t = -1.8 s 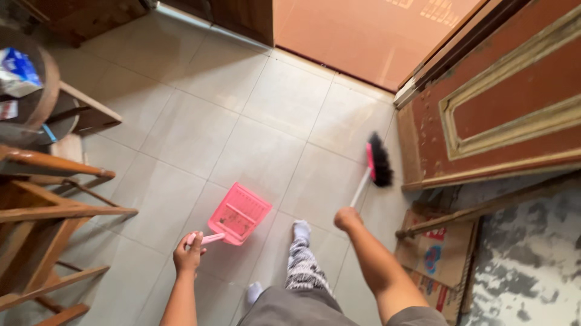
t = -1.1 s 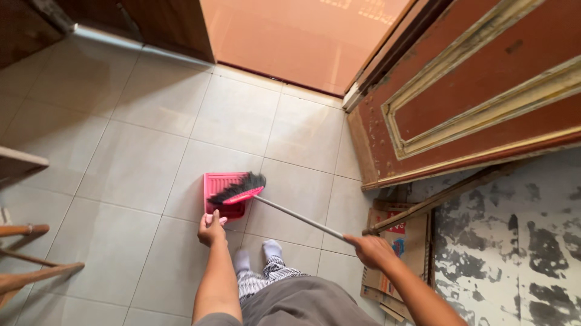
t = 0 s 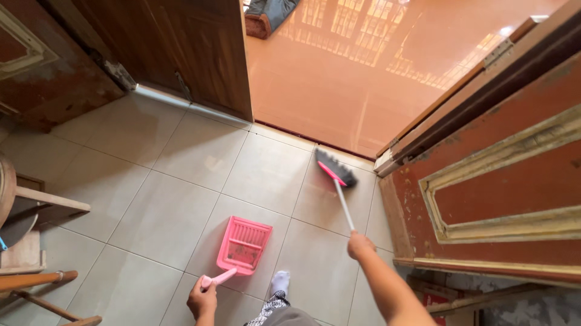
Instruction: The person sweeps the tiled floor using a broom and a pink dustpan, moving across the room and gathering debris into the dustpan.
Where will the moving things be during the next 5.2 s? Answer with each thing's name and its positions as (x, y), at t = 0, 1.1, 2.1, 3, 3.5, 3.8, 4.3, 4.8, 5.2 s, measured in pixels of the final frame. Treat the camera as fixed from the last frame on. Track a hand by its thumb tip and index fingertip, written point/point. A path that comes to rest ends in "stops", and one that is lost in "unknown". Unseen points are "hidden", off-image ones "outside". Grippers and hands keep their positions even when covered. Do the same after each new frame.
pink long-handled dustpan: (242, 248) (231, 250) (237, 280) outside outside outside outside (78, 219) (145, 196)
pink broom with black bristles: (333, 173) (332, 175) (266, 226) outside (136, 256) (95, 280) (88, 256) (240, 166) (266, 145)
left hand: (217, 272)/(204, 267) (206, 266)/(197, 257) (220, 296)/(202, 288) outside outside outside outside outside (28, 304)/(15, 306)
right hand: (353, 238)/(355, 235) (346, 215)/(346, 216) outside/(383, 319) outside outside outside (196, 294)/(196, 285) (290, 242)/(293, 236) (277, 265)/(284, 254)

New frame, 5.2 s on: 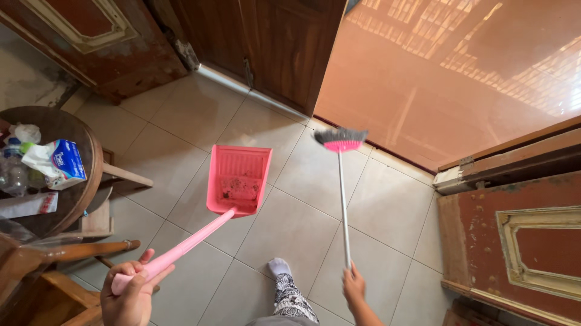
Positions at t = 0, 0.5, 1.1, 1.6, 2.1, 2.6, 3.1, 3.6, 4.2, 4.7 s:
pink long-handled dustpan: (237, 185) (223, 214) outside outside outside (330, 311) (366, 261) (341, 210) (343, 142) (343, 124)
pink broom with black bristles: (341, 143) (334, 144) (324, 255) (379, 287) (370, 313) (429, 207) (464, 269) (398, 179) (447, 141) (431, 82)
left hand: (143, 274)/(135, 275) (149, 306)/(140, 304) outside outside outside outside (324, 319)/(318, 318) (313, 248)/(309, 243) (311, 169)/(305, 168) (320, 159)/(314, 160)
right hand: (343, 265)/(347, 254) (338, 194)/(332, 195) outside outside outside outside outside (453, 285)/(449, 274) (449, 200)/(454, 196) (439, 138)/(441, 133)

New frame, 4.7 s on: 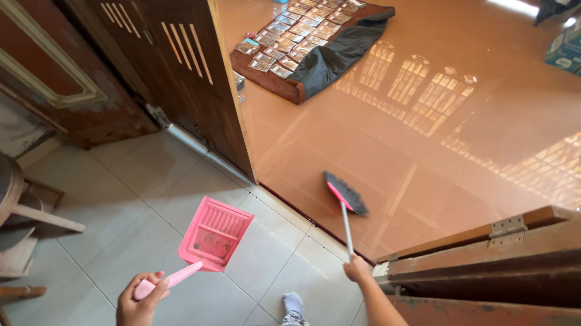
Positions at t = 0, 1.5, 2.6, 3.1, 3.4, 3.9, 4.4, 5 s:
pink long-handled dustpan: (213, 237) outside outside outside outside outside outside outside
pink broom with black bristles: (341, 195) outside outside outside outside outside outside outside
left hand: (164, 280)/(158, 280) outside outside outside outside outside outside outside
right hand: (343, 260)/(350, 253) outside outside outside outside outside outside outside

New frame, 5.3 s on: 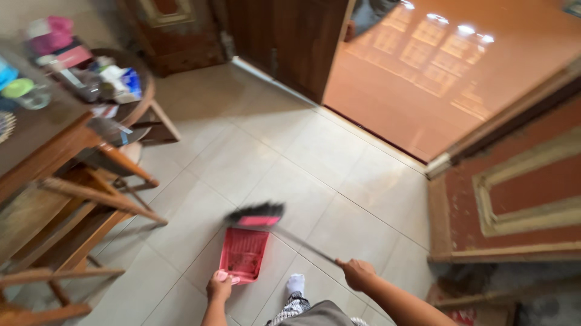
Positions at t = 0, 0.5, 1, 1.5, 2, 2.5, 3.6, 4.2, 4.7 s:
pink long-handled dustpan: (243, 254) (283, 280) (327, 289) (330, 242) (312, 186) (325, 179) (356, 151) (357, 156) (331, 187)
pink broom with black bristles: (258, 218) (339, 230) outside (438, 268) (428, 206) (423, 135) (417, 79) (367, 144) (398, 175)
left hand: (235, 267)/(225, 259) (267, 290)/(260, 283) (293, 293)/(280, 285) (284, 262)/(275, 254) (278, 204)/(270, 198) (301, 185)/(295, 180) (345, 151)/(337, 147) (352, 160)/(345, 155) (305, 185)/(299, 180)
right hand: (355, 272)/(337, 260) outside outside outside (450, 269)/(462, 278) (439, 183)/(437, 190) (468, 140)/(468, 139) (451, 183)/(440, 176) (441, 260)/(439, 253)

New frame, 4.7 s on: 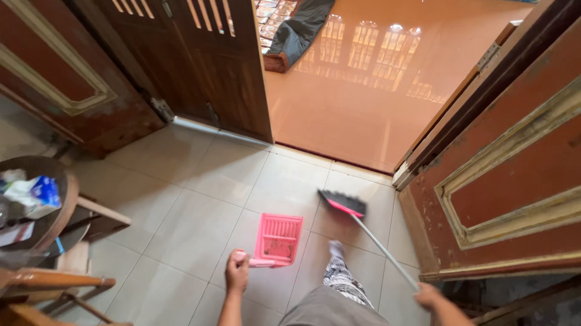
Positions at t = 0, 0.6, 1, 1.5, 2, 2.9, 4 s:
pink long-handled dustpan: (278, 242) outside outside outside outside outside (54, 257)
pink broom with black bristles: (343, 206) (355, 265) outside outside (157, 311) (256, 269) (111, 298)
left hand: (250, 249)/(242, 245) outside outside outside outside outside outside
right hand: (404, 290)/(401, 280) outside outside outside outside (332, 324)/(333, 315) (210, 284)/(209, 274)

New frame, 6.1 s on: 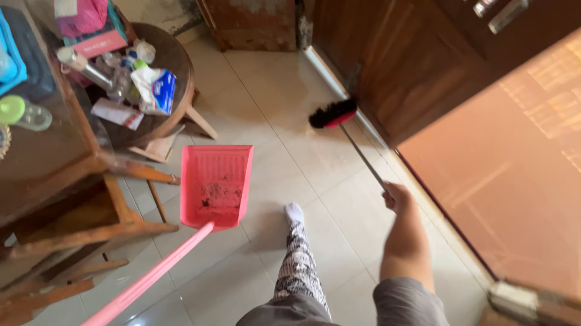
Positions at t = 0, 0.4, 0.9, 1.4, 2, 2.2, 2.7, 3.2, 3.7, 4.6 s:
pink long-handled dustpan: (215, 190) (251, 257) (295, 307) outside outside outside outside outside outside outside
pink broom with black bristles: (337, 117) (392, 234) (467, 265) (445, 293) outside (373, 323) outside outside outside outside
left hand: (49, 309)/outside outside outside/(199, 323) outside outside outside outside outside outside outside
right hand: (381, 178)/(384, 186) outside outside outside outside outside outside outside outside outside

